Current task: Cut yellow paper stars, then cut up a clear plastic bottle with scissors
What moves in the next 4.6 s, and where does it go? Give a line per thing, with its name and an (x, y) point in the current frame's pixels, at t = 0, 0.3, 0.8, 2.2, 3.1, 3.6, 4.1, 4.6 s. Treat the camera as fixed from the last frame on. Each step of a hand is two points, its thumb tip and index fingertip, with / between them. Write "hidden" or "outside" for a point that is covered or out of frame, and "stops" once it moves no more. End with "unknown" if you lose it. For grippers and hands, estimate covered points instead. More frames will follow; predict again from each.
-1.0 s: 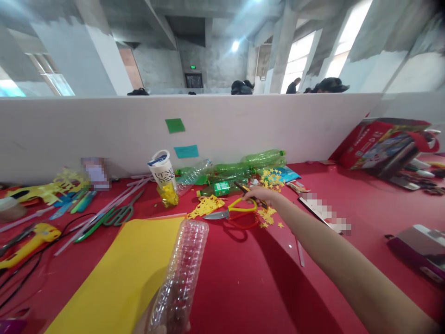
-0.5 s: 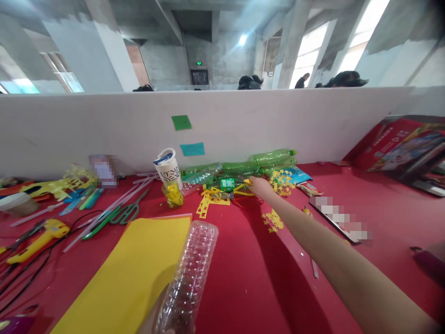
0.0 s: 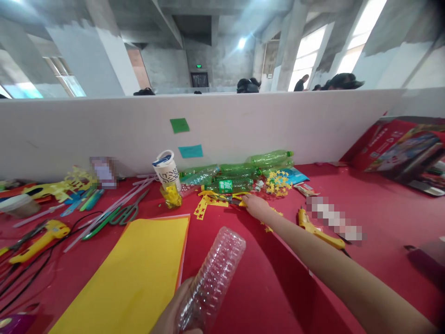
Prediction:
clear plastic bottle: (212, 280) (217, 266) (228, 246) (223, 236) (225, 238) (230, 233) (231, 232) (232, 230)
yellow and black utility knife: (237, 202) (255, 197) (261, 264) (257, 251) (248, 245) (247, 246) (244, 242) hidden
left hand: (196, 332)/(204, 276) (210, 294)/(199, 256) (222, 265)/(211, 239) (213, 248)/(210, 233) (214, 241)/(215, 232) (227, 250)/(219, 236) (226, 250)/(220, 234) (229, 250)/(223, 235)
right hand: (242, 206)/(241, 200) (249, 203)/(250, 198) (257, 258)/(258, 261) (260, 260)/(257, 258) (254, 251)/(253, 252) (255, 254)/(254, 253) (254, 252)/(251, 247) unknown

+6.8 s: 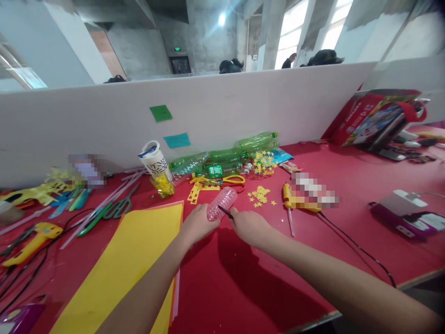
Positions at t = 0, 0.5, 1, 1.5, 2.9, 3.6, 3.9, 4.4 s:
clear plastic bottle: (218, 206) (222, 207) (214, 209) (212, 207) (206, 209) (215, 216) (205, 214) (204, 214)
yellow and black utility knife: (229, 214) (230, 214) (227, 218) (225, 219) (236, 200) (234, 201) (229, 218) (228, 221)
left hand: (217, 220)/(214, 215) (217, 221)/(214, 214) (217, 216)/(208, 208) (213, 219)/(206, 210) (213, 220)/(201, 208) (219, 227)/(215, 206) (208, 225)/(201, 201) (208, 224)/(200, 197)
right hand: (234, 219)/(234, 216) (232, 227)/(233, 221) (229, 229)/(230, 221) (225, 228)/(225, 221) (235, 207)/(238, 209) (231, 206)/(231, 195) (230, 222)/(230, 223) (231, 225)/(232, 225)

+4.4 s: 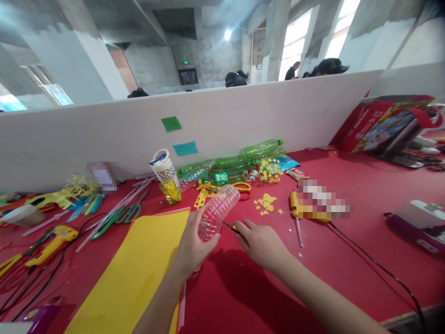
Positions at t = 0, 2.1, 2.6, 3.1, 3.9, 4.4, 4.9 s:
clear plastic bottle: (211, 221) (212, 221) (198, 242) (204, 246) (196, 237) (191, 231) (194, 236)
clear plastic bottle base piece: hidden hidden (211, 205) (212, 203) (188, 189) stops
yellow and black utility knife: (234, 228) (225, 223) (238, 221) (226, 194) (204, 187) (203, 191) (219, 205)
left hand: (215, 231)/(207, 204) (218, 225)/(215, 214) (203, 218)/(200, 211) (201, 221)/(207, 217) unknown
right hand: (238, 232)/(238, 232) (226, 241)/(227, 231) (237, 229)/(239, 226) (225, 202)/(224, 198) (190, 194)/(195, 190) (190, 195)/(192, 192) (222, 207)/(218, 205)

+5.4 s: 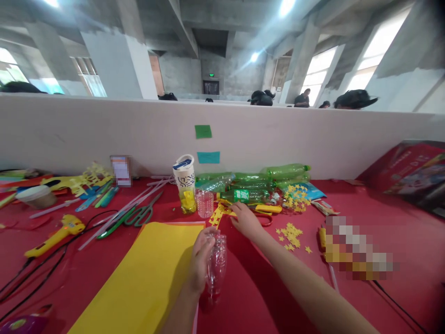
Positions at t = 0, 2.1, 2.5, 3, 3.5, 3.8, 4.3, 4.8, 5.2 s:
clear plastic bottle: (216, 263) (224, 244) (230, 254) (242, 263) (225, 249) stops
red and yellow handled scissors: (256, 217) (260, 233) (281, 248) (281, 257) (268, 270) (270, 275) (268, 278) (268, 275) (269, 273)
left hand: (214, 238)/(215, 231) (233, 253)/(222, 232) (239, 267)/(225, 237) (246, 269)/(238, 246) (228, 257)/(216, 233) (228, 256)/(218, 234) (229, 255)/(218, 235) (230, 259)/(218, 232) (232, 264)/(220, 232)
right hand: (230, 214)/(230, 208) (267, 244)/(263, 245) (270, 262)/(273, 272) (277, 261)/(279, 281) (263, 277)/(277, 283) (265, 289)/(279, 295) (263, 283)/(275, 295) (265, 280)/(277, 289) (266, 280)/(278, 287)

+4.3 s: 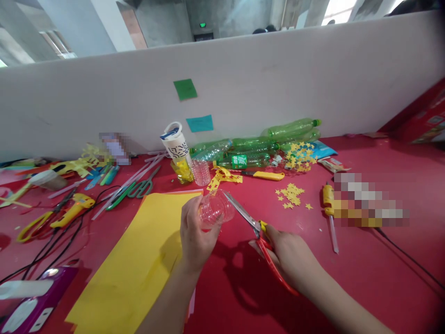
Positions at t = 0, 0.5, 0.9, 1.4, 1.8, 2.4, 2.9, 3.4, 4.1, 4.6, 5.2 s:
clear plastic bottle: (215, 210) (212, 209) (213, 211) (214, 213) (211, 213) (214, 215) (213, 213) (202, 208) (217, 220) (220, 217) (244, 220)
red and yellow handled scissors: (261, 233) (262, 231) (263, 229) (264, 227) (264, 228) (266, 232) (264, 229) (269, 218) (267, 216) (267, 224) (290, 210)
left hand: (220, 215)/(203, 196) (220, 218)/(205, 194) (222, 222)/(207, 195) (221, 227)/(211, 198) (220, 228)/(212, 198) (217, 227)/(214, 204) (218, 229)/(211, 201) (195, 209)/(203, 194) (208, 220)/(225, 213) (231, 230)/(221, 202) (258, 238)/(232, 199)
right hand: (254, 237)/(267, 246) (257, 235)/(270, 242) (258, 234)/(271, 239) (258, 233)/(272, 237) (260, 234)/(273, 239) (261, 236)/(276, 245) (265, 237)/(274, 241) (262, 221)/(276, 230) (261, 220)/(273, 229) (258, 234)/(267, 240) (268, 215)/(280, 236)

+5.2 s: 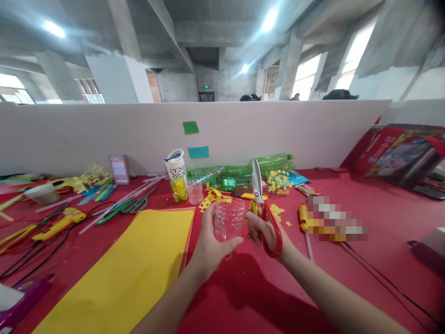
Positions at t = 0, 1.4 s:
clear plastic bottle: (229, 221) (210, 218)
red and yellow handled scissors: (262, 209) (251, 235)
left hand: (240, 235)/(220, 205) (215, 225)/(201, 206)
right hand: (246, 212)/(256, 232) (248, 241)/(257, 244)

